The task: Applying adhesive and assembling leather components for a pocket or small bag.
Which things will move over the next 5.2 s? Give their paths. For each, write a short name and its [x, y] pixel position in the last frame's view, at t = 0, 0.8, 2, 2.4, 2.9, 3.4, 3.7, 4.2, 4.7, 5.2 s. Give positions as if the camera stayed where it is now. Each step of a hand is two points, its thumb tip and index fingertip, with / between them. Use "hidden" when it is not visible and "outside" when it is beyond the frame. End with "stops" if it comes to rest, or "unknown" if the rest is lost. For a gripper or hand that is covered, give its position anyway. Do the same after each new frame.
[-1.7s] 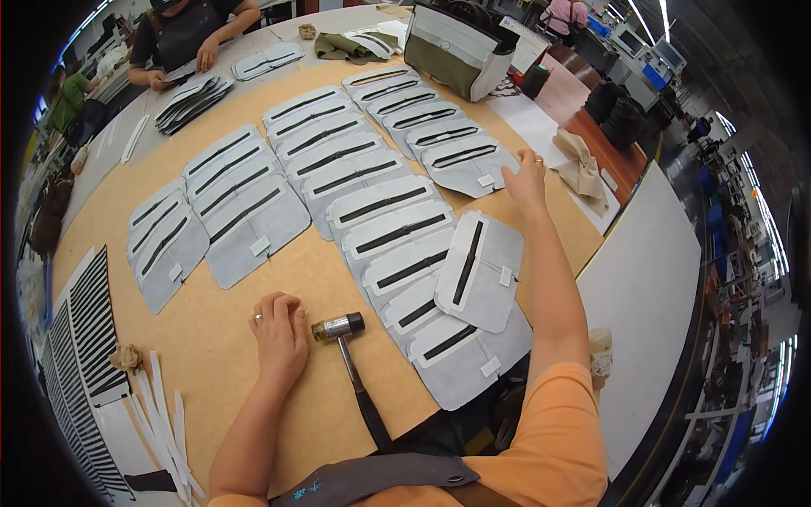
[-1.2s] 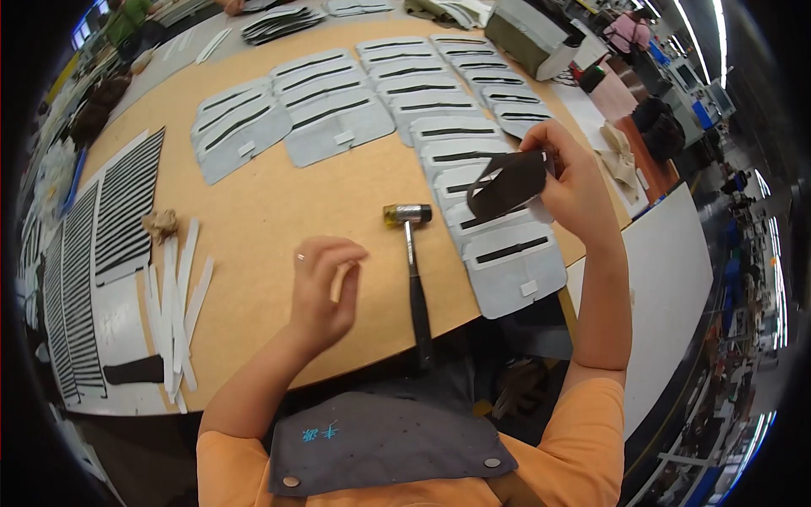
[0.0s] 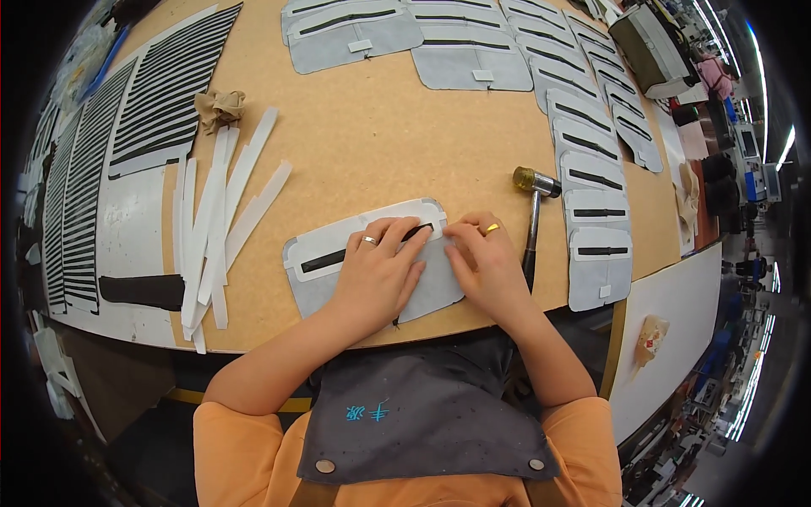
grey slotted leather panel: [374, 262] [389, 263] [402, 266] [382, 265] [376, 253] [371, 261] [368, 263] [369, 265] [375, 268] [382, 270]
left hand: [417, 268]/[426, 232] [300, 257]/[295, 223] [306, 246]/[305, 235] [311, 251]/[306, 235] [386, 272]/[391, 242] [388, 244]/[407, 225] [379, 249]/[401, 229] [367, 270]/[379, 246] [343, 270]/[352, 256] [346, 278]/[358, 258]
right hand: [453, 243]/[449, 223] [354, 296]/[343, 268] [347, 298]/[320, 272] [386, 240]/[373, 211] [408, 196]/[410, 175] [434, 232]/[422, 216] [427, 241]/[418, 222] [420, 251]/[406, 232] [385, 261]/[370, 251] [395, 280]/[376, 269]

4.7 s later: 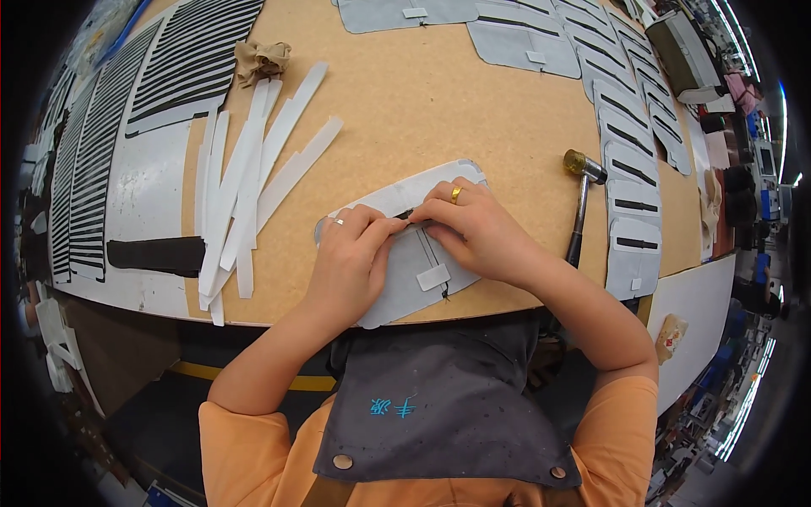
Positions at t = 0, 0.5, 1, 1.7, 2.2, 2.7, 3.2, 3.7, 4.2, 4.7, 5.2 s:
grey slotted leather panel: [408, 243] [409, 244] [406, 242] [411, 243] [403, 241] [408, 238] [392, 145] [407, 194] stops
left hand: [385, 239]/[398, 225] [388, 248]/[404, 227] [384, 248]/[405, 225] [337, 276]/[351, 247] [361, 261]/[375, 235] [382, 255]/[399, 225] [382, 192]/[389, 188] [439, 233]/[448, 213] [441, 235]/[457, 225] [411, 241]/[429, 226] [394, 247]/[402, 232]
right hand: [432, 232]/[417, 221] [440, 253]/[421, 240] [464, 228]/[445, 210] [404, 264]/[379, 240] [455, 235]/[433, 218] [452, 240]/[427, 213] [558, 207]/[562, 177] [486, 225]/[486, 215] [487, 233]/[483, 225] [468, 243]/[463, 214] [436, 247]/[430, 224]

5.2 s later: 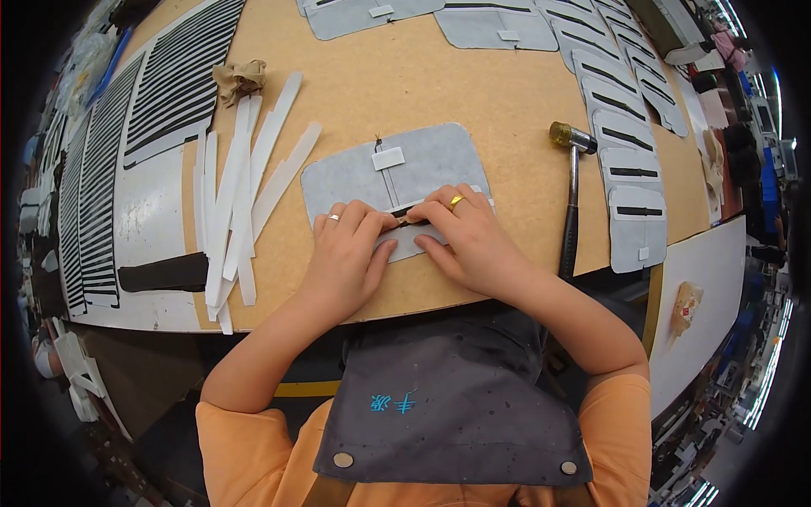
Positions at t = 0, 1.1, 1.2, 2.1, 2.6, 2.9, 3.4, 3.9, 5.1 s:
grey slotted leather panel: [397, 191] [397, 201] [397, 201] [397, 200] [395, 205] [401, 202] [424, 186] stops
black-handled mallet: [572, 203] [572, 203] [572, 203] [572, 203] [572, 203] [572, 203] [587, 200] [534, 218] [466, 226]
left hand: [387, 242]/[392, 226] [383, 248]/[400, 234] [383, 248]/[401, 233] [364, 259]/[374, 238] [335, 278]/[341, 250] [351, 282]/[357, 259] [443, 286]/[454, 251] [440, 286]/[450, 249] [426, 252]/[428, 226]
right hand: [428, 238]/[419, 215] [429, 246]/[419, 235] [427, 245]/[421, 227] [413, 255]/[397, 228] [401, 267]/[372, 247] [456, 242]/[436, 222] [588, 227]/[591, 193] [513, 274]/[505, 217] [489, 271]/[465, 212]

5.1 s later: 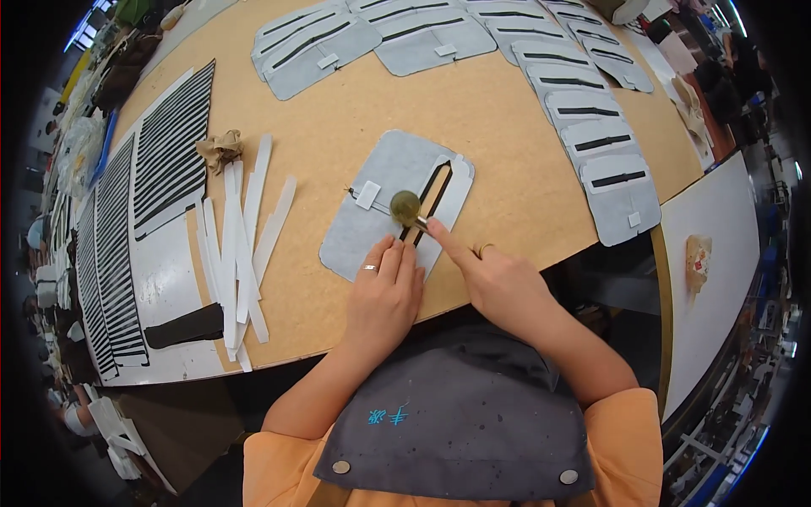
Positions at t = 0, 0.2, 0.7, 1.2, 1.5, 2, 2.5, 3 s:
grey slotted leather panel: [397, 207] [398, 202] [388, 227] [394, 231] [392, 231] [389, 225] [391, 218] [389, 229]
black-handled mallet: [433, 232] [436, 229] [541, 180] stops
translucent glue bottle: [697, 261] [697, 261] [697, 261] [697, 261] [697, 261] [702, 255] [701, 219] [584, 197]
left hand: [414, 266]/[409, 241] [409, 266]/[408, 243] [386, 308]/[384, 286] [397, 320]/[394, 285] [388, 323]/[390, 295] [327, 248]/[333, 228] [407, 253]/[414, 230] [440, 243]/[437, 227]
right hand: [478, 270]/[435, 220] [476, 266]/[437, 212] [436, 253]/[420, 239] [440, 267]/[407, 260] [532, 202]/[511, 195] [696, 262]/[701, 268] [709, 239]/[690, 195] [591, 227]/[566, 171]

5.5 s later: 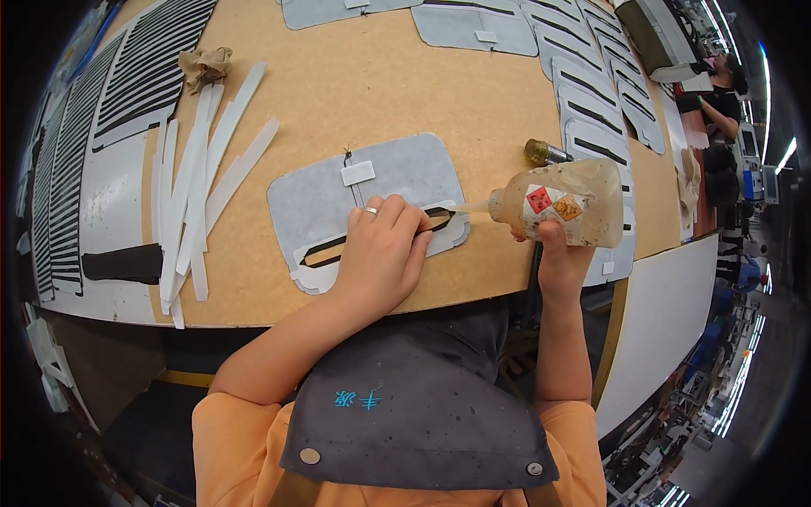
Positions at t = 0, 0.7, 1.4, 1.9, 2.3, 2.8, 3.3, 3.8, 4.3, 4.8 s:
grey slotted leather panel: [367, 210] [367, 213] [382, 190] [345, 212] [343, 215] [343, 215] [343, 215] [342, 215] [341, 214] [510, 178]
translucent glue bottle: [560, 204] [545, 208] [634, 213] [557, 171] [507, 144] [510, 165] [524, 122] [502, 131] [602, 136] [636, 333]
left hand: [422, 236]/[420, 232] [424, 236]/[421, 232] [357, 180]/[347, 170] [383, 249]/[379, 244] [378, 192]/[376, 180] stops
right hand: [545, 224]/[557, 180] [502, 237]/[544, 177] [663, 223]/[619, 178] [554, 180]/[538, 145] [485, 166]/[499, 128] [472, 197]/[499, 142] [531, 129]/[513, 109] [475, 162]/[496, 116] [631, 156]/[600, 120] [643, 321]/[654, 328]

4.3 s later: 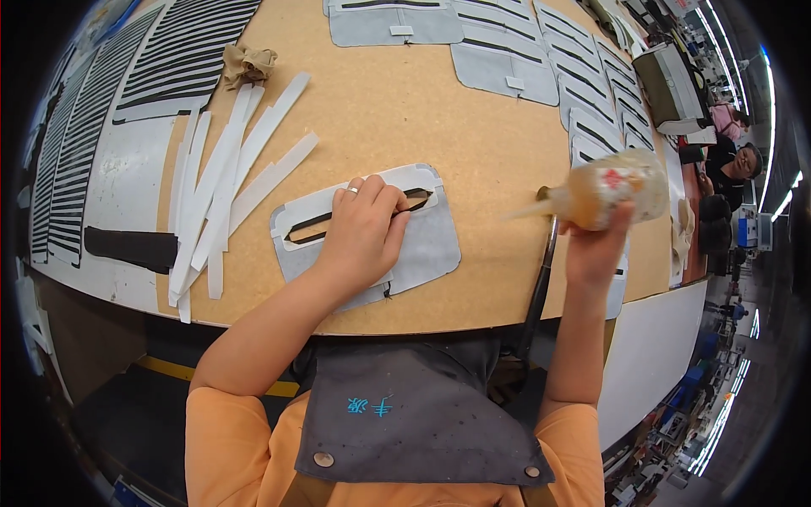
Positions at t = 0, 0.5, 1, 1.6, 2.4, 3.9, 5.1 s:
grey slotted leather panel: [365, 236] [608, 246] [660, 201] [634, 191] [651, 195] stops
grey slotted leather panel: [615, 285] [615, 285] [615, 285] [615, 285] [615, 285] [624, 264] [403, 254]
translucent glue bottle: [608, 191] [618, 370] [619, 373] stops
left hand: [400, 217]/[399, 211] [504, 223]/[506, 217] [495, 192]/[504, 163] [485, 201]/[493, 172] [487, 200]/[494, 173] [523, 329]/[553, 335] [449, 261]/[463, 228]
right hand: [631, 211]/[607, 175] [626, 359]/[637, 366] [666, 214]/[667, 201] [646, 204]/[651, 199] [626, 182]/[628, 178] [652, 265]/[658, 263] [488, 242]/[489, 223]

